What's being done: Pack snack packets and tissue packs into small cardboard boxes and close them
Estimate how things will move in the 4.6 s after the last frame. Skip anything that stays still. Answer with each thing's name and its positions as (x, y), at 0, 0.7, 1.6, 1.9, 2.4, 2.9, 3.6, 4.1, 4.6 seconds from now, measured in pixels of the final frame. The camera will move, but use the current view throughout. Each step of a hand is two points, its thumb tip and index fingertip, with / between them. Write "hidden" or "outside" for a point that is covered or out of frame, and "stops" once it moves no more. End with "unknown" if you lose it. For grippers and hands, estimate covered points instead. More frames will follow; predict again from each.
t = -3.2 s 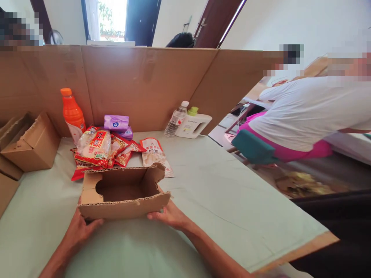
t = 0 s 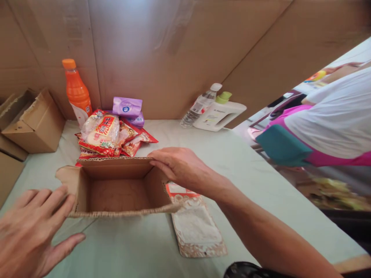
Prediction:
small cardboard box: (119, 188) (118, 213) (117, 208) (117, 208) (117, 208) (117, 208) (129, 190) (126, 186) (125, 186)
orange and white snack pouch: (194, 220) (194, 220) (251, 244) outside (146, 269) (124, 179) (122, 187) stops
left hand: (79, 224)/(76, 199) (68, 212)/(83, 197) (55, 230)/(46, 211) outside outside (86, 220)/(86, 195) (97, 179)/(104, 171) (83, 213)/(71, 190) (85, 208)/(93, 200)
right hand: (151, 161)/(151, 165) (158, 247)/(146, 227) (265, 241)/(249, 232) unknown

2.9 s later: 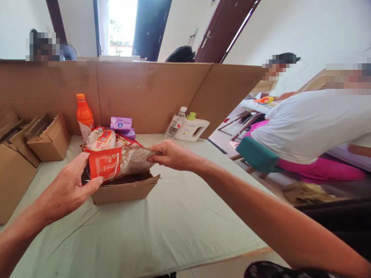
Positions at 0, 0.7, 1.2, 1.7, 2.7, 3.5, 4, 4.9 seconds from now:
small cardboard box: (123, 188) (126, 176) (123, 172) (123, 172) (125, 169) (153, 168) (229, 147) (181, 144)
orange and white snack pouch: (122, 162) (121, 178) (121, 178) (121, 178) hidden hidden hidden hidden
left hand: (102, 174)/(100, 167) (105, 164)/(109, 163) (94, 192)/(88, 172) (96, 186)/(102, 178) (101, 177)/(104, 162) (122, 180)/(131, 169) (148, 187)/(154, 181) (55, 157)/(52, 147)
right hand: (147, 159)/(159, 161) (149, 167)/(148, 171) (157, 170)/(153, 162) (131, 159)/(124, 152) (146, 191)/(137, 167) (161, 197)/(148, 171) (227, 146)/(235, 143) (108, 154)/(98, 151)

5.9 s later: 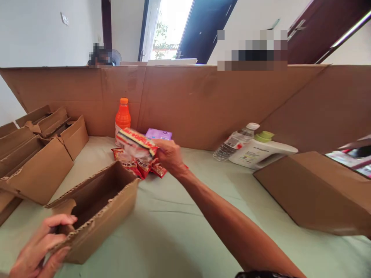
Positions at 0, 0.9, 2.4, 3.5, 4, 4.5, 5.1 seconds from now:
small cardboard box: (96, 210) (161, 214) hidden (159, 214) (159, 209) (161, 202) (166, 198)
large clear and red rice cracker bag: (137, 145) (175, 177) (182, 193) (186, 184) (158, 185) (162, 188) (167, 191)
left hand: (60, 243)/(70, 243) (119, 223)/(117, 225) unknown
right hand: (155, 148)/(143, 146) (193, 255)/(179, 230) (217, 193)/(218, 199) (216, 189)/(216, 194) (185, 184)/(178, 191) unknown

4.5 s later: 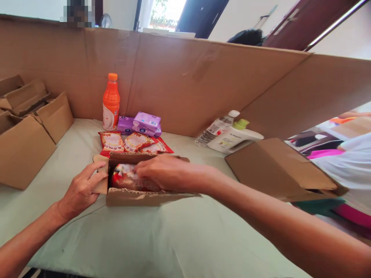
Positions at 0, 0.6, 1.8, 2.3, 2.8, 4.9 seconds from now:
small cardboard box: (142, 184) (146, 181) (145, 175) (141, 178) (209, 204) (295, 216)
small cardboard box: (23, 151) (23, 151) (23, 151) hidden hidden (110, 189)
left hand: (92, 183)/(107, 177) (95, 181)/(97, 166) (120, 178)/(122, 162) (109, 188)/(123, 175) (187, 198)/(212, 198) (72, 211)/(87, 212)

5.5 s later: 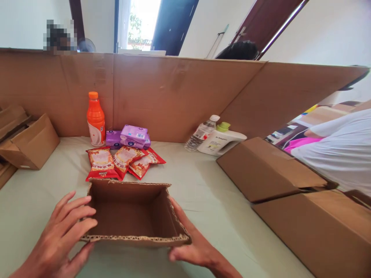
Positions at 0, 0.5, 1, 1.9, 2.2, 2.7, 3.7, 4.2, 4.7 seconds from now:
small cardboard box: (134, 212) (134, 211) (133, 209) (131, 214) (131, 209) (129, 204) (137, 214) (129, 204) (222, 213)
purple tissue pack: (134, 135) (130, 133) (174, 156) (129, 217) (132, 213) (126, 209) hidden hidden hidden
right hand: (177, 252)/(167, 191) (132, 144)/(132, 125) (188, 161)/(161, 157) (135, 211)/(133, 211) (140, 224)/(123, 192) (137, 215)/(117, 195) (158, 203)/(147, 176) (161, 222)/(148, 194) (241, 252)/(235, 215)

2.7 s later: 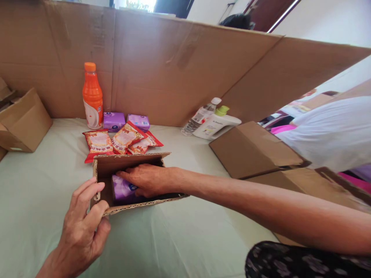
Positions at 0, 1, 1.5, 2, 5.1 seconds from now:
small cardboard box: (136, 182) (136, 188) (130, 182) (200, 187) (232, 152)
small cardboard box: (24, 121) (24, 121) (24, 121) hidden (131, 190)
left hand: (98, 208)/(110, 208) (101, 189)/(94, 163) (93, 201)/(105, 179) (152, 178)/(171, 172) (100, 208)/(109, 205)
right hand: (137, 193)/(117, 176) (160, 180)/(150, 156) (160, 198)/(149, 174) (227, 218)/(228, 189) (142, 148)/(133, 145)

